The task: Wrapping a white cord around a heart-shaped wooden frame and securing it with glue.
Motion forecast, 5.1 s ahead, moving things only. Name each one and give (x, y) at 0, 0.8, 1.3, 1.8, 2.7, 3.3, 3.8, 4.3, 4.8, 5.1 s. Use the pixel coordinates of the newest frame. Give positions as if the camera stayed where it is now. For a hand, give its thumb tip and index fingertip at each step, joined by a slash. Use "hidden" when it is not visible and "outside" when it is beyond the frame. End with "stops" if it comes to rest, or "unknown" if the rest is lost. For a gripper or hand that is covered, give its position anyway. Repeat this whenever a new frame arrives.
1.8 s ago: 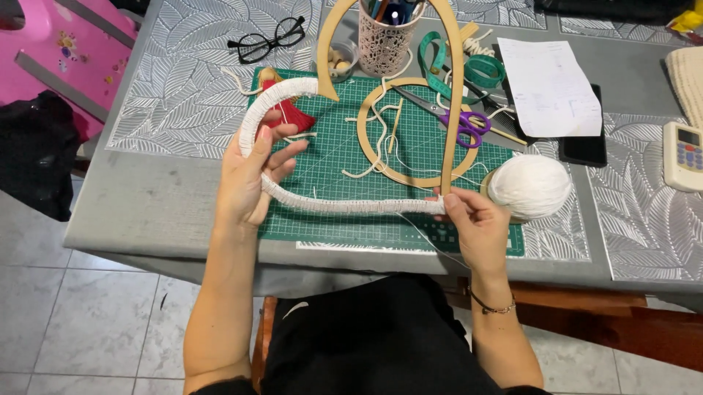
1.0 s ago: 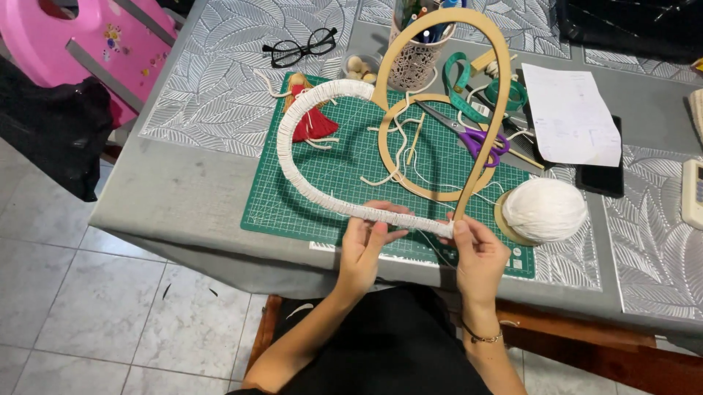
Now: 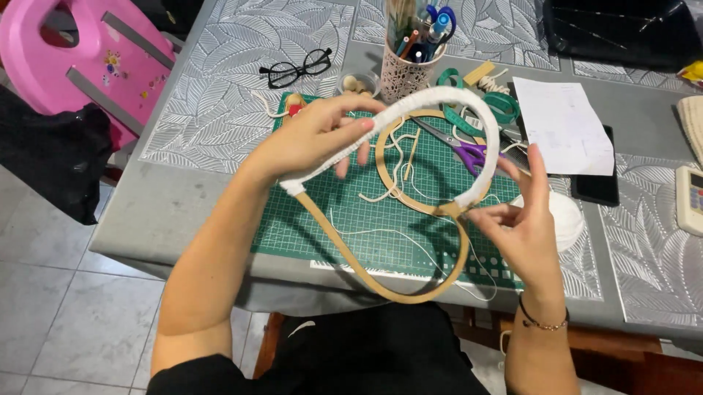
heart-shaped wooden frame half wrapped in white cord: (401, 195) (453, 86) (436, 85) (447, 87) (424, 82) (420, 91) stops
left hand: (372, 126)/(391, 116) (387, 108)/(399, 83) (379, 87)/(386, 72) (392, 119)/(407, 123) (361, 131)/(351, 113) (452, 282)/(453, 245) (441, 259)/(437, 262) (431, 269)/(428, 252) (454, 299)/(455, 250) (382, 232)/(379, 239)
right hand: (471, 215)/(535, 147) (526, 102)/(518, 115) (477, 67)/(488, 50) (486, 43)/(488, 32) (464, 59)/(472, 45) (458, 280)/(463, 275) (436, 295)/(444, 260) (454, 289)/(460, 283) (462, 283)/(464, 281) (461, 274)/(460, 264)

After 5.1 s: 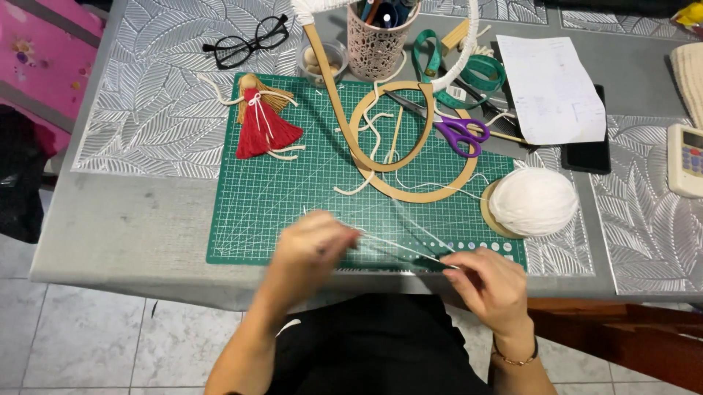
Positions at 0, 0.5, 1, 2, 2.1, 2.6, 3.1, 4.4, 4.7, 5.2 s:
ball of white yarn: (534, 202) (534, 202) (534, 202) (528, 200) (528, 201) (480, 199) (462, 205) (470, 213) stops
loose strand of white yarn: (395, 245) (312, 216) (333, 207) (352, 179) (353, 180) (367, 206) (336, 234) (275, 204) (270, 200) (312, 226)
tan tape roll: (493, 212) (493, 212) (493, 212) (493, 212) (489, 206) (444, 207) (435, 219) (447, 232) stops
left hand: (358, 237)/(355, 244) (411, 279)/(414, 219) (241, 161)/(235, 167) (390, 219)/(385, 219) (407, 223)/(404, 222) (359, 204)/(361, 221) (334, 322)/(345, 318) (427, 192)/(463, 162) (442, 180)/(439, 181) (482, 222)/(475, 234)
right hand: (448, 273)/(446, 260) (411, 249)/(409, 244) (455, 241)/(458, 230) (572, 192)/(574, 188) (571, 201)/(575, 194) (457, 228)/(532, 178) (419, 258)/(420, 219) (455, 241)/(500, 171) (449, 243)/(501, 168) (442, 246)/(478, 178)

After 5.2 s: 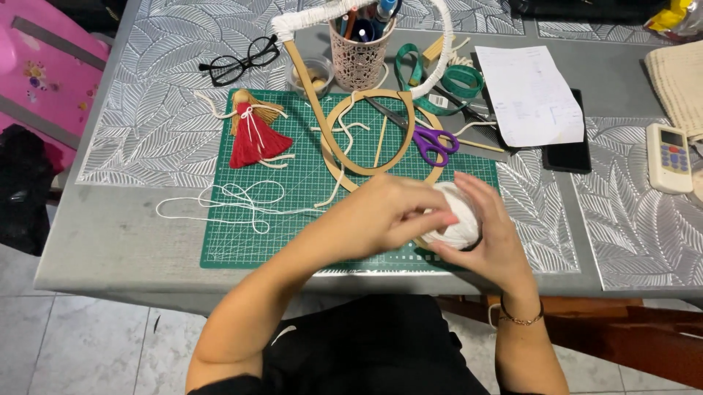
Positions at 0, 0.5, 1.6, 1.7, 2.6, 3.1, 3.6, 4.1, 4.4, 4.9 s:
loose strand of white yarn: (258, 204) (255, 211) (252, 215) (257, 215) (241, 218) (250, 222) (250, 222) (266, 215) (241, 209) (232, 220)
left hand: (451, 218)/(447, 230) (349, 286)/(342, 293) (429, 200)/(434, 199) (434, 283)/(449, 288) (122, 185)/(115, 188) (432, 244)/(418, 225) (429, 279)/(423, 278) (305, 201)/(299, 209) (146, 103)/(136, 127) (199, 185)/(196, 184)
right hand: (426, 247)/(455, 180) (442, 259)/(445, 197) (444, 249)/(461, 182) (441, 250)/(453, 185) (446, 249)/(458, 178) (444, 254)/(453, 185) (436, 266)/(439, 194) (444, 251)/(454, 183) (441, 256)/(452, 178) (437, 231)/(431, 173)

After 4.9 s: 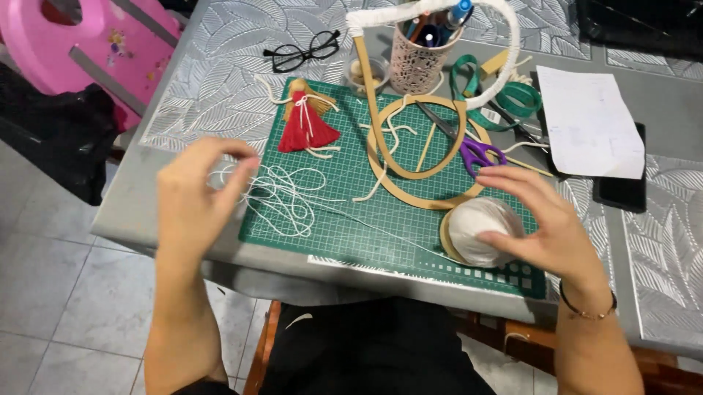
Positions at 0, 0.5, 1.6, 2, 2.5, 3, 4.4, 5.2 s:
loose strand of white yarn: (280, 197) (346, 216) (338, 159) (332, 162) (343, 158) (312, 153) (316, 149) (348, 53)
left hand: (256, 160)/(253, 159) (374, 161)/(380, 154) (318, 120)/(319, 108) (305, 150)/(304, 153) (351, 168)/(353, 166) (331, 65)/(341, 64) (324, 42)/(356, 85) (319, 46)/(331, 55)
right hand: (476, 240)/(479, 181) (373, 115)/(327, 108) (349, 188)/(331, 164) (360, 145)/(339, 134) (364, 169)/(349, 149) (377, 59)/(366, 52) (365, 36)/(332, 50) (398, 44)/(393, 44)

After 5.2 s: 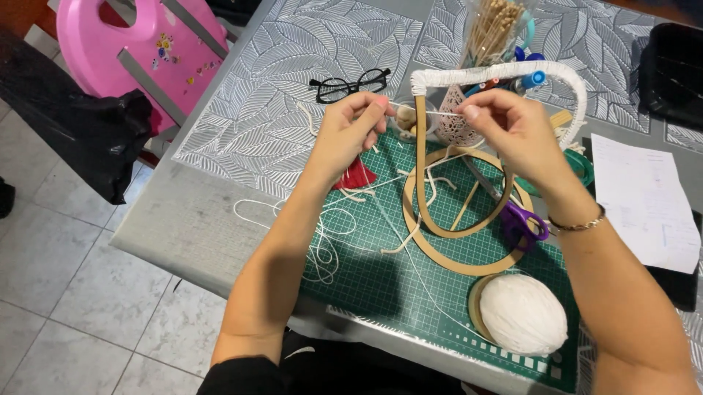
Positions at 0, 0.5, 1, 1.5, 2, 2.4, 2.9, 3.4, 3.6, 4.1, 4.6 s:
loose strand of white yarn: (412, 113) (419, 106) (422, 194) (423, 195) (457, 198) (438, 195) (485, 168) (487, 174) (456, 186) (464, 189) (386, 127)
left hand: (382, 101)/(392, 111) (375, 98)/(384, 109) (379, 102)/(387, 114) (378, 102)/(389, 111) (383, 103)/(391, 116) (381, 104)/(390, 117) (383, 106)/(392, 119) (390, 109)/(399, 120) (391, 110)/(399, 121) (388, 108)/(399, 119) (373, 89)/(407, 107)
right hand: (468, 114)/(461, 110) outside (546, 184)/(545, 177) (470, 201)/(461, 181) unknown

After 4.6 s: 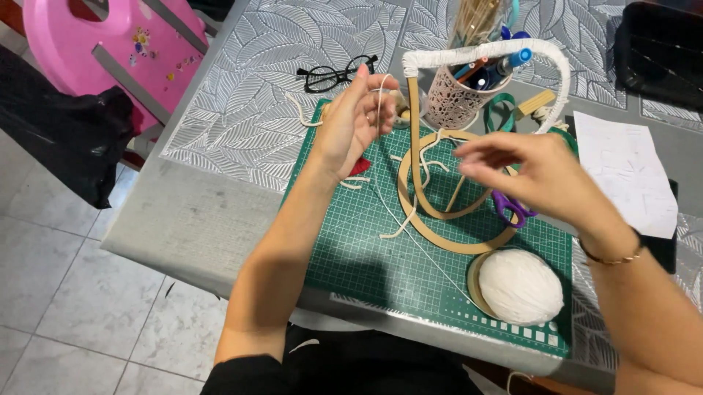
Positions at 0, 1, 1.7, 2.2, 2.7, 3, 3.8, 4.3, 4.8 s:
loose strand of white yarn: (381, 110) (424, 109) (428, 94) (425, 93) (431, 87) (430, 92) (425, 92) (420, 98) (416, 105)
left hand: (367, 72)/(400, 89) (412, 102)/(409, 88) (419, 104)/(408, 96) (422, 100)/(415, 90) (421, 102)/(415, 107) (425, 102)/(416, 106) (420, 98)/(419, 98) (414, 111)/(413, 86) (415, 109)/(405, 101)
right hand: (468, 175)/(457, 154) (440, 112)/(441, 111) (455, 85)/(451, 89) (440, 108)/(436, 104) (450, 99)/(451, 87) (445, 109)/(447, 101) (432, 102)/(427, 93) (414, 102)/(416, 95) (413, 106)/(419, 95)

